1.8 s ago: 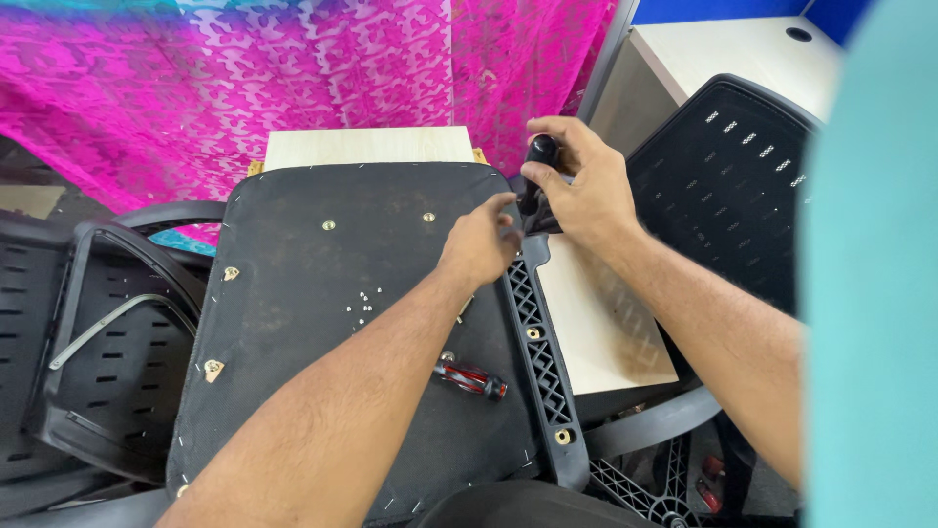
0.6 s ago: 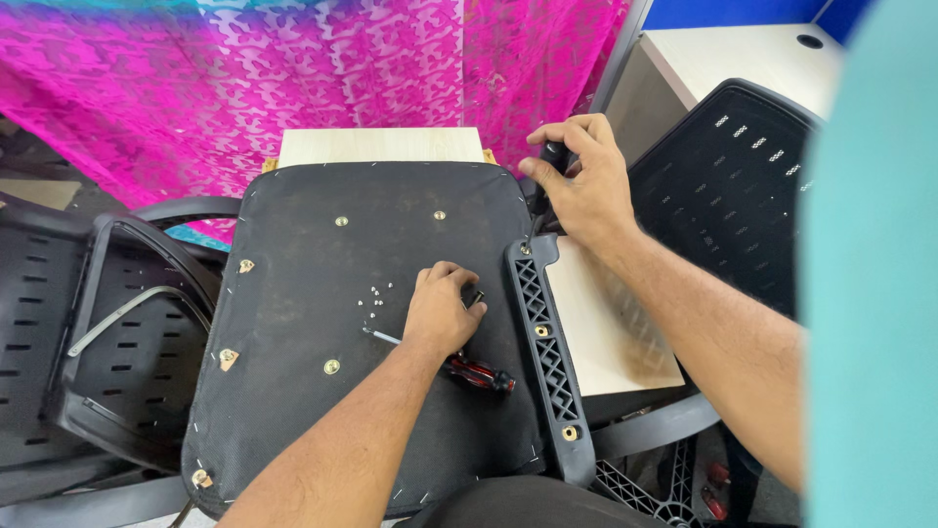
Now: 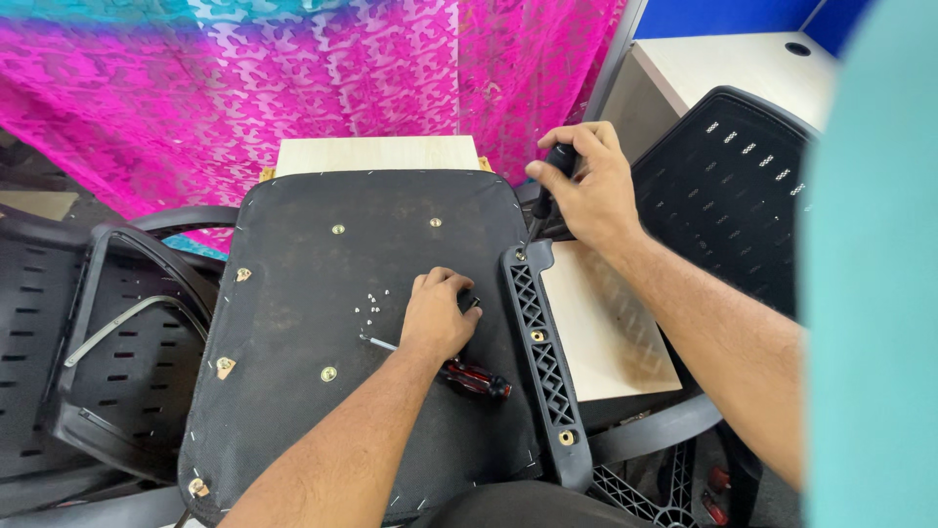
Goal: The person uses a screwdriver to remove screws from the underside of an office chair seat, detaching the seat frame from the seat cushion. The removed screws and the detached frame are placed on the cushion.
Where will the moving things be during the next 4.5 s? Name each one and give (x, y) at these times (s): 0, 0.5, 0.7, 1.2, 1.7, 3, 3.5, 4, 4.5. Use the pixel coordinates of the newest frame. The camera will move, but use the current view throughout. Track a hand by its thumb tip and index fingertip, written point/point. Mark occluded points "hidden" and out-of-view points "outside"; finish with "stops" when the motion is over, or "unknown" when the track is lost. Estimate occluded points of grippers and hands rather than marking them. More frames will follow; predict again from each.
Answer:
black-handled screwdriver: (547, 194) (550, 188) (550, 192) (544, 194) (546, 189) (542, 186) (543, 190) (542, 194) (636, 195)
right hand: (544, 169)/(545, 143) (551, 156)/(547, 129) (549, 161)/(548, 135) (536, 163)/(538, 142) (548, 163)/(537, 130) (538, 163)/(539, 129) (541, 162)/(541, 133) (540, 169)/(534, 136) (623, 155)/(629, 129)

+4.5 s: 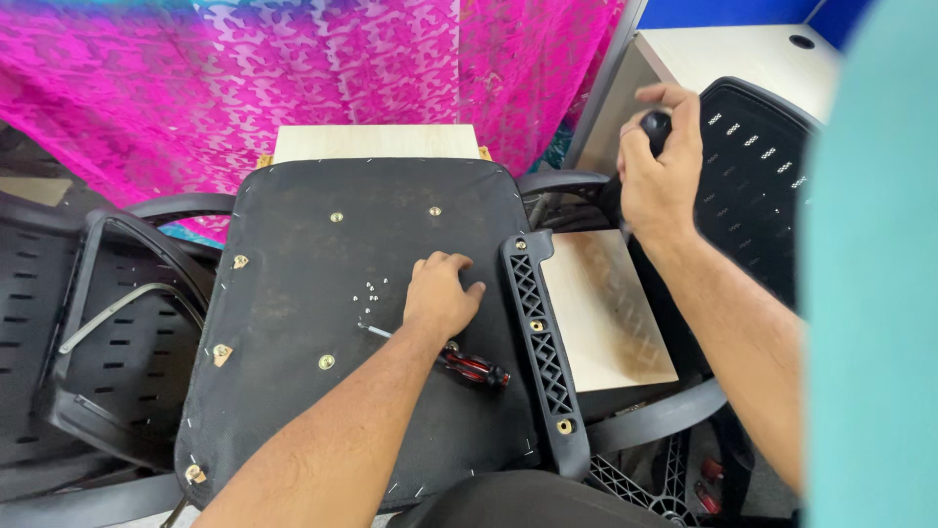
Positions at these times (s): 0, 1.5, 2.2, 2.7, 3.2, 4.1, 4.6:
black-handled screwdriver: (633, 179) (587, 348) stops
left hand: (479, 288)/(468, 264) (524, 243)/(521, 233) (531, 243)/(523, 229) (531, 248)/(528, 232) stops
right hand: (620, 139)/(626, 112) (524, 289)/(537, 301) (523, 287)/(539, 306) stops

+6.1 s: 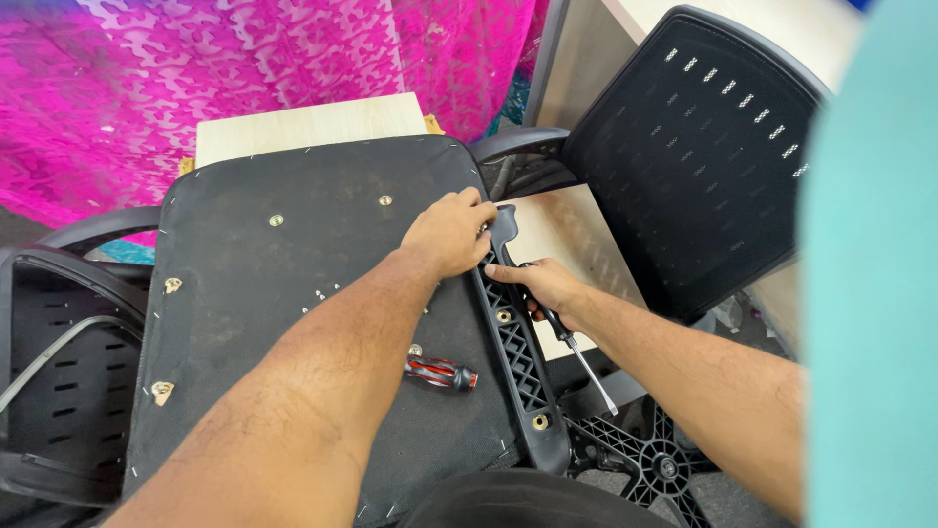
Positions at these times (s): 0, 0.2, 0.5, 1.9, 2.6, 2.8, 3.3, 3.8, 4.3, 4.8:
black-handled screwdriver: (564, 333) (563, 333) (565, 333) (565, 335) (567, 334) (563, 336) (530, 327) (546, 321) (650, 280) (587, 80)
black plastic armrest frame: (511, 334) (511, 334) (511, 334) (511, 334) (514, 332) (510, 331) (510, 340) (531, 338) (618, 301) (374, 133)
long metal bolt: hidden hidden (481, 226) hidden (425, 205) (390, 262) (403, 297) stops
left hand: (486, 233)/(483, 220) (492, 226)/(480, 216) (483, 233)/(482, 221) (485, 232)/(483, 218) (411, 194)/(412, 207) (385, 241)/(384, 248) (363, 259)/(357, 259) (259, 300)/(258, 297) (246, 316)/(242, 310) (188, 80)/(163, 47)
right hand: (486, 274)/(505, 296) (485, 274)/(503, 295) (485, 274)/(504, 296) (486, 273)/(507, 296) (491, 273)/(502, 296) (494, 274)/(503, 292) (487, 361)/(526, 300) (517, 353)/(545, 306) (609, 317)/(616, 284) (468, 179)/(406, 89)

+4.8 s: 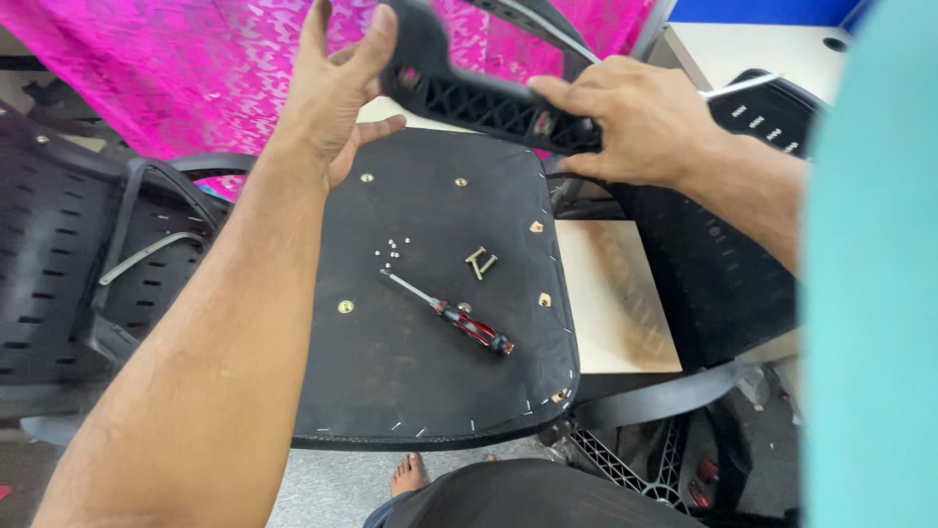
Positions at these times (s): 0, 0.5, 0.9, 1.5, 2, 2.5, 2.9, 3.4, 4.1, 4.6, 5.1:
black-handled screwdriver: (689, 100) (517, 151) (532, 181) (500, 183) (331, 277) (347, 326) (356, 332) (352, 344) (353, 350) (347, 349) (343, 346)
black plastic armrest frame: (506, 106) (385, 189) (393, 214) (385, 183) stops
long metal bolt: (488, 264) (488, 264) (488, 264) (488, 264) (491, 269) (583, 296) (593, 375) (564, 395) (577, 400) (592, 401) (587, 405)
left hand: (387, 32)/(354, 11) (315, 145)/(305, 148) (316, 178)/(303, 175) (492, 206)/(479, 171) (359, 279)/(346, 304) (371, 330)/(351, 348) (382, 338)/(363, 347) (372, 354)/(359, 358) (374, 359)/(360, 364) (370, 357)/(354, 360) (367, 354)/(354, 361)
right hand: (561, 166)/(535, 79) (451, 213)/(401, 168) (449, 208)/(434, 169) (552, 103)/(547, 105) (506, 277)/(497, 259) (593, 298)/(591, 289) (600, 370)/(602, 354) (572, 392)/(575, 375) (562, 395)/(581, 390) (557, 397)/(573, 379) (571, 399)/(571, 384)

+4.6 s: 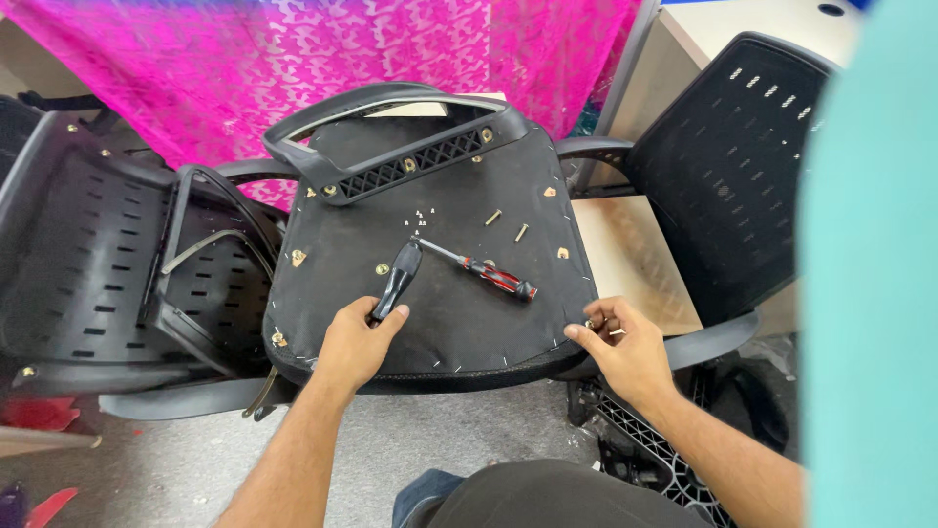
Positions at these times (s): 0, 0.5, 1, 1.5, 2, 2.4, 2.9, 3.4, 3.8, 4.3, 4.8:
long metal bolt: (604, 330) (600, 332) (594, 330) (590, 326) (587, 331) (594, 332) (586, 333) (593, 331) (598, 328) (581, 334) (591, 332)
right hand: (573, 333)/(586, 318) (585, 332)/(585, 321) (574, 333)/(576, 325) (577, 333)/(580, 321) (576, 334)/(580, 331) (574, 335)/(590, 334) (578, 339)/(577, 328) (573, 338)/(588, 335) (567, 340)/(582, 327) (566, 337)/(563, 322) (567, 344)/(583, 337)

